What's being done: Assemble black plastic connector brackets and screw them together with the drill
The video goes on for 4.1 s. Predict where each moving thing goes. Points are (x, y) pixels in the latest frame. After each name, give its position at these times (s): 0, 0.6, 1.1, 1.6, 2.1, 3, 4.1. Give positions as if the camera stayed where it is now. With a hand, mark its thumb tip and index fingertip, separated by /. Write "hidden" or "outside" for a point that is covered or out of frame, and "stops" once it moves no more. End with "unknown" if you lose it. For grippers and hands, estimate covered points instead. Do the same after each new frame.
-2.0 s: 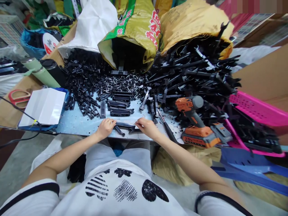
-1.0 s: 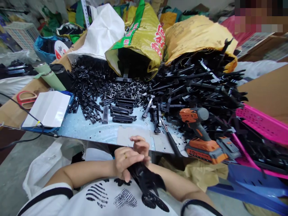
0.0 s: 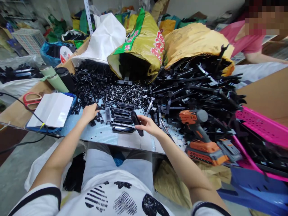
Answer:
black plastic channel bracket: (137, 123) (128, 137) (124, 130) (134, 136) (128, 128) (133, 129) (124, 135)
short black plastic link: (97, 109) hidden hidden (118, 129) (121, 126) (126, 129) (118, 138)
left hand: (98, 110)/(97, 108) (128, 138)/(128, 137) (125, 132)/(124, 133) (119, 132)/(119, 128) (122, 127)/(123, 120) (126, 132)/(128, 125) (116, 136)/(115, 128)
right hand: (135, 126)/(133, 117) (119, 108)/(120, 104) (122, 109)/(122, 107) (136, 140)/(135, 133) (125, 144)/(119, 136) (131, 134)/(130, 122) (144, 112)/(142, 107)

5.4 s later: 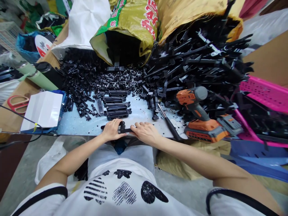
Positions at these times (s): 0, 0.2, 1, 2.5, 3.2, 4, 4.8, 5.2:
black plastic channel bracket: (115, 127) (115, 127) (126, 125) (126, 125) (126, 125) (126, 126) (121, 127) (126, 126)
long black forked arm: (134, 130) (134, 129) (142, 130) (145, 130) (143, 129) (145, 129) (146, 130) (142, 129)
left hand: (127, 134)/(123, 122) (127, 133)/(124, 123) (136, 96)/(137, 98) (115, 123)/(119, 120) (127, 129)/(128, 122) (134, 133)/(132, 127) (122, 131)/(120, 132) (129, 132)/(127, 125)
right hand: (131, 132)/(134, 129) (131, 131)/(134, 127) (143, 129)/(145, 125) (137, 100)/(135, 98) (138, 127)/(134, 124) (139, 130)/(134, 124) (116, 128)/(113, 124) (139, 134)/(145, 126)

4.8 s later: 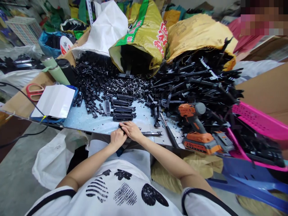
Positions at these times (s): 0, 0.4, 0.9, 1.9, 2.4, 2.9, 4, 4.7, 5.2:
orange and grey cordless drill: (197, 127) (197, 127) (197, 127) (195, 125) (172, 107) (149, 88) (129, 91) (125, 104) (119, 108)
black plastic channel bracket: (126, 128) (130, 128) (128, 131) (121, 124) (117, 124) stops
long black forked arm: (149, 134) (144, 133) (137, 135) hidden hidden hidden hidden hidden hidden
left hand: (126, 131)/(123, 133) (133, 133)/(131, 127) (128, 127)/(122, 128) (131, 121)/(127, 112) (138, 110)/(131, 103) (138, 107)/(132, 99) (137, 119)/(129, 109) (136, 122)/(129, 112) (135, 121)/(128, 111)
right hand: (122, 127)/(119, 123) (142, 136)/(147, 130) (138, 138)/(145, 136) (187, 118)/(198, 114) unknown

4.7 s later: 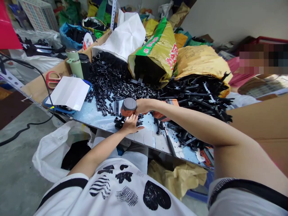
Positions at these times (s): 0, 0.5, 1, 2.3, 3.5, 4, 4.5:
orange and grey cordless drill: (143, 109) (138, 112) (169, 99) hidden (173, 136) (197, 139) (193, 140)
black plastic channel bracket: (129, 126) (129, 126) (129, 126) (129, 126) (127, 127) (133, 126) (144, 128)
left hand: (144, 127)/(138, 116) (143, 126)/(137, 116) (139, 110)/(136, 103) (138, 130)/(136, 119) (134, 130)/(135, 120) (136, 130)/(135, 127) (135, 129)/(131, 128)
right hand: (137, 116)/(137, 115) (132, 120)/(130, 117) (157, 99)/(160, 100) unknown

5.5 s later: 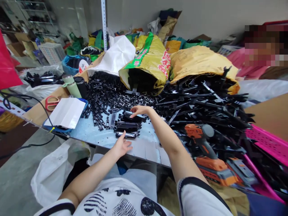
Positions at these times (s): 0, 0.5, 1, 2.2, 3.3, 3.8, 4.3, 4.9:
bunch of assembled black brackets: (128, 125) (123, 144) (74, 177) hidden hidden hidden hidden hidden
black plastic channel bracket: (112, 120) (112, 120) (112, 120) (131, 137) (137, 132) (135, 132) (129, 142) (124, 140)
short black plastic link: hidden hidden hidden (123, 132) (127, 133) (130, 131) (131, 137) (132, 142)
left hand: (125, 131)/(128, 137) (118, 147)/(115, 143) (72, 164)/(69, 161) (123, 133)/(125, 127) (131, 132)/(132, 126) (131, 130)/(134, 125) (128, 140)/(136, 139) (135, 146)/(136, 138)
right hand: (131, 118)/(130, 114) (120, 150)/(119, 135) (69, 174)/(76, 165) (134, 139)/(133, 133) (135, 132)/(133, 123) (133, 133)/(134, 123) (170, 119)/(167, 119) (140, 150)/(143, 148)

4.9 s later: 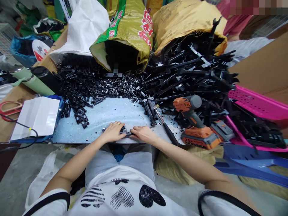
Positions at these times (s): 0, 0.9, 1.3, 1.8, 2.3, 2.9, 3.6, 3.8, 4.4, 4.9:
black plastic channel bracket: (115, 130) (113, 131) (114, 130) (118, 126) (119, 126) (119, 127) (121, 126) (123, 128) (129, 174) (114, 114)
short black plastic link: (123, 130) (121, 131) (122, 130) (113, 133) (113, 132) (113, 133) (115, 134) hidden hidden hidden
long black forked arm: (134, 133) (132, 134) (132, 131) (137, 129) (137, 129) (137, 129) (136, 130) (135, 130) (145, 176) hidden
left hand: (125, 134)/(125, 125) (126, 138)/(123, 126) (128, 136)/(124, 127) (120, 99)/(121, 98) (104, 123)/(106, 123) (105, 126)/(110, 124) (117, 131)/(118, 123) (124, 136)/(125, 125) (118, 161)/(124, 159) (122, 115)/(117, 108)
right hand: (131, 136)/(133, 133) (128, 136)/(132, 133) (130, 133)/(133, 130) (133, 101)/(133, 99) (133, 107)/(132, 105) (129, 122)/(130, 123) (130, 127)/(127, 127) (132, 132)/(128, 125) (146, 166)/(139, 160) (117, 81)/(118, 76)

